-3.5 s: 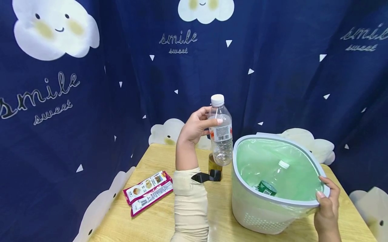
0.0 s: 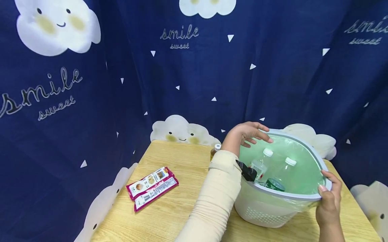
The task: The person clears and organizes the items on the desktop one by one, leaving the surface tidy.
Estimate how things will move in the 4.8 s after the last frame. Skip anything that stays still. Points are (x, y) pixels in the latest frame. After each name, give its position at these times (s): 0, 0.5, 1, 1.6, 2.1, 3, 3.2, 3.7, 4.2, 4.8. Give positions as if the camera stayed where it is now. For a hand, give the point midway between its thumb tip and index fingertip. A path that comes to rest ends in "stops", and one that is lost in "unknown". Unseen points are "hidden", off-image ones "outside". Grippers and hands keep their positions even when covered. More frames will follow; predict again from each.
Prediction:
tea bottle with yellow and red label: (215, 155) (215, 155) (215, 155) (215, 155) (215, 155) (215, 155) (215, 155) (219, 159) (223, 159) (224, 159)
left hand: (271, 137) (263, 134) (248, 141) (235, 149) (223, 154) (216, 159) (214, 157) (218, 155) stops

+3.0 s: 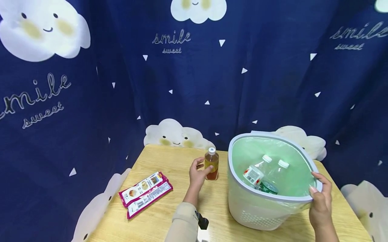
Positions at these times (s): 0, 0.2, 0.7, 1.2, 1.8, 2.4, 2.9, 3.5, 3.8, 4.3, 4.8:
tea bottle with yellow and red label: (212, 165) (212, 165) (210, 164) (213, 164) (213, 165) (215, 166) (213, 164) (213, 160) (214, 156) (213, 147) (217, 140)
left hand: (210, 162) (208, 161) (212, 158) (214, 156) (211, 156) (211, 157) (209, 154) (213, 148) (214, 143) (213, 134) (217, 126)

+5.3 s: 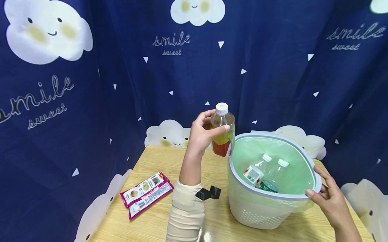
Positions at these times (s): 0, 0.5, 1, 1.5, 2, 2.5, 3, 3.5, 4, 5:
tea bottle with yellow and red label: (222, 131) (228, 130) (235, 130) (241, 131) (251, 138) (258, 148) (240, 173) stops
left hand: (223, 119) (231, 116) (243, 114) (253, 117) (263, 121) (271, 130) (271, 142) (261, 135) (252, 144) (224, 166)

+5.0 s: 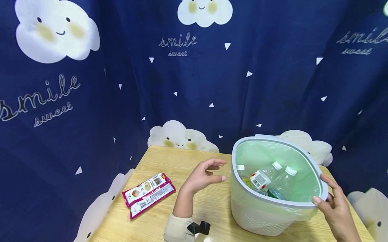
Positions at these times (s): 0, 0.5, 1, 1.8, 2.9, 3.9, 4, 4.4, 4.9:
left hand: (227, 170) (213, 171) (202, 174) (186, 177) (170, 181) (154, 180) (152, 179) (148, 181) (147, 181)

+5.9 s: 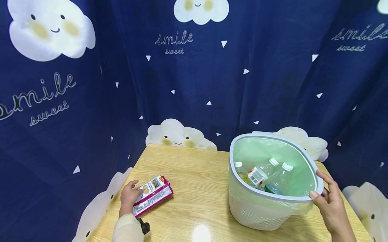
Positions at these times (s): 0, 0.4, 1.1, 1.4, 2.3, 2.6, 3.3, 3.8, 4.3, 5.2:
magenta and white chip bag: (147, 196) (151, 196) (153, 194) (154, 194) (152, 191) (152, 188) (156, 183) (157, 178) (163, 173) (177, 166)
left hand: (141, 186) (142, 188) (143, 192) (143, 195) (142, 195) (142, 195) (145, 191) (145, 187) (149, 185) (163, 176)

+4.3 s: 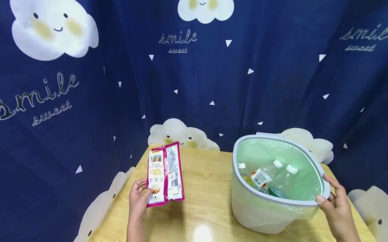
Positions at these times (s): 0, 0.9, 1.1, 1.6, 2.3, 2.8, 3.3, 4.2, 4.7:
magenta and white chip bag: (166, 174) (179, 167) (181, 163) (187, 153) (197, 148) (204, 140) (216, 135) (229, 122) (242, 119)
left hand: (152, 185) (165, 177) (167, 173) (174, 165) (183, 159) (190, 151) (200, 146) (213, 135) (223, 130)

